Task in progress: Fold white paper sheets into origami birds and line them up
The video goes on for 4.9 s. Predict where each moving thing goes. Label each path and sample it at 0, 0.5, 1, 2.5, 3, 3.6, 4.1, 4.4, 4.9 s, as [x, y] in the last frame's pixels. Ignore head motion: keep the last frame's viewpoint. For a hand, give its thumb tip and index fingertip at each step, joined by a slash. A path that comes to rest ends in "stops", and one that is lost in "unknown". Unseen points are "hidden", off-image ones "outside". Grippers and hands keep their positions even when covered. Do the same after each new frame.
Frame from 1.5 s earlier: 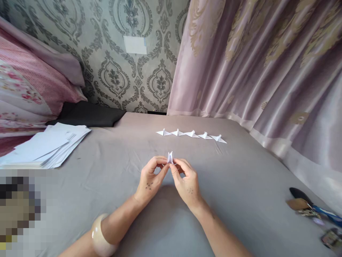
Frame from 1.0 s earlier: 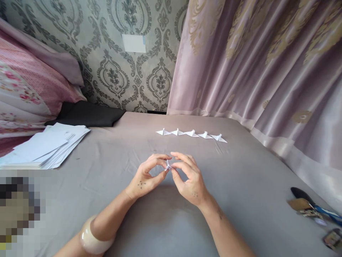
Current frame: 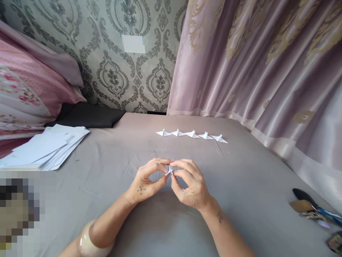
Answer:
left hand: [166, 175]/[169, 174] [171, 166]/[169, 167] [170, 167]/[169, 167] [166, 168]/[165, 167] [172, 168]/[172, 162] [171, 168]/[169, 168] [173, 171]/[174, 171] [174, 171]/[174, 173] [173, 171]/[173, 169]
right hand: [176, 177]/[172, 177] [171, 170]/[171, 170] [170, 170]/[171, 168] [171, 170]/[176, 160] [170, 169]/[176, 161] [171, 169]/[173, 166] [174, 169]/[173, 171] [173, 169]/[177, 161] [174, 168]/[174, 169]

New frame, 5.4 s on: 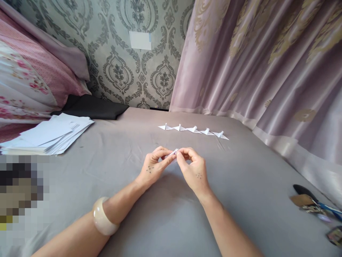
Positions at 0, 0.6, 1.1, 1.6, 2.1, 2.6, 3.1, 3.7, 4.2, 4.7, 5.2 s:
left hand: [176, 157]/[177, 156] [176, 157]/[177, 158] [176, 156]/[176, 159] [177, 156]/[177, 159] [172, 157]/[174, 156] [173, 156]/[175, 154] [164, 153]/[172, 147] [166, 156]/[175, 147] [171, 159]/[177, 151] [174, 158]/[177, 155] [174, 155]/[176, 157]
right hand: [179, 153]/[177, 155] [179, 155]/[179, 159] [179, 156]/[179, 159] [175, 156]/[175, 157] [175, 157]/[176, 158] [181, 154]/[180, 154] [183, 151]/[183, 150] [179, 152]/[179, 154] [180, 155]/[180, 157] [185, 155]/[181, 158] [178, 153]/[177, 151]

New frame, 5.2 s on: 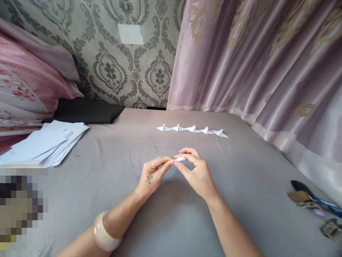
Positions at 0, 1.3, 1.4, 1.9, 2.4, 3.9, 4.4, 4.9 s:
white origami paper bird: [178, 159] [178, 165] [178, 165] [172, 163] [172, 164] stops
left hand: [173, 163]/[175, 165] [176, 163]/[179, 165] [177, 163]/[179, 165] [173, 158]/[175, 162] [173, 159]/[170, 168] [165, 168]/[169, 163] [165, 165]/[168, 166] [165, 162]/[166, 165]
right hand: [177, 162]/[176, 159] [178, 160]/[182, 164] [179, 159]/[183, 163] [175, 160]/[174, 164] [176, 159]/[174, 167] [176, 169]/[171, 164] [175, 167]/[172, 165] [176, 163]/[173, 165]

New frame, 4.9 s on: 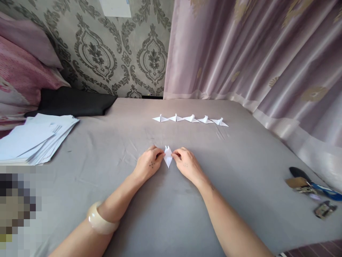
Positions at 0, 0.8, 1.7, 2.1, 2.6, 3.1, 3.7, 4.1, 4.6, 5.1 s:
white origami paper bird: [168, 156] [168, 156] [168, 152] [168, 157] [168, 161] [162, 167] [162, 171] [166, 160] [168, 149] [168, 153]
left hand: [163, 154]/[164, 157] [164, 154]/[163, 158] [162, 164]/[168, 161] [160, 165]/[165, 165] [163, 158]/[164, 159] [163, 158]/[165, 157] [156, 149]/[157, 147] [161, 151]/[160, 147] [169, 154]/[170, 152] [162, 154]/[167, 156]
right hand: [174, 154]/[171, 157] [172, 154]/[172, 158] [175, 162]/[167, 154] [180, 165]/[171, 158] [177, 160]/[169, 157] [169, 165]/[169, 156] [167, 168]/[161, 163] [171, 163]/[172, 164] [172, 153]/[175, 141] [176, 154]/[168, 154]

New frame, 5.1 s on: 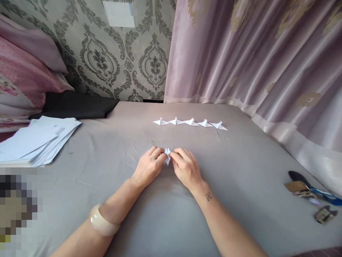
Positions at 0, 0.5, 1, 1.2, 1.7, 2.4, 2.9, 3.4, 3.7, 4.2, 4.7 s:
white origami paper bird: [168, 156] [167, 155] [167, 155] [167, 155] [167, 155] [167, 154] [167, 156] [167, 157] [168, 162] stops
left hand: [162, 157]/[167, 159] [164, 159]/[165, 160] [164, 156]/[163, 161] [164, 156]/[162, 161] [164, 157]/[161, 160] [163, 168]/[167, 163] [158, 165]/[164, 167] [161, 159]/[165, 157] [164, 162]/[167, 164] [163, 159]/[164, 156] [162, 164]/[167, 161]
right hand: [175, 157]/[168, 157] [172, 159]/[170, 161] [172, 157]/[171, 160] [171, 157]/[171, 161] [172, 157]/[173, 162] [174, 165]/[167, 159] [177, 167]/[170, 161] [178, 162]/[169, 155] [177, 163]/[169, 160] [174, 166]/[168, 167] [172, 163]/[170, 162]

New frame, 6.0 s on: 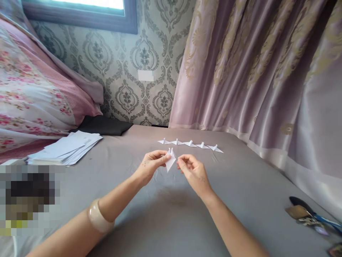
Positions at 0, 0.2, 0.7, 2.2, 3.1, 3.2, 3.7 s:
white origami paper bird: [170, 159] [175, 164] [179, 164] [180, 165] [179, 171] [179, 172] [180, 168]
left hand: [171, 157]/[171, 156] [179, 163]/[177, 160] [180, 169]/[183, 166] [181, 170]/[183, 170] stops
right hand: [179, 160]/[178, 161] [179, 166]/[179, 165] [185, 168]/[182, 168] [185, 167]/[185, 172] [184, 170]/[186, 175] [184, 170]/[186, 175] [186, 167]/[189, 174]

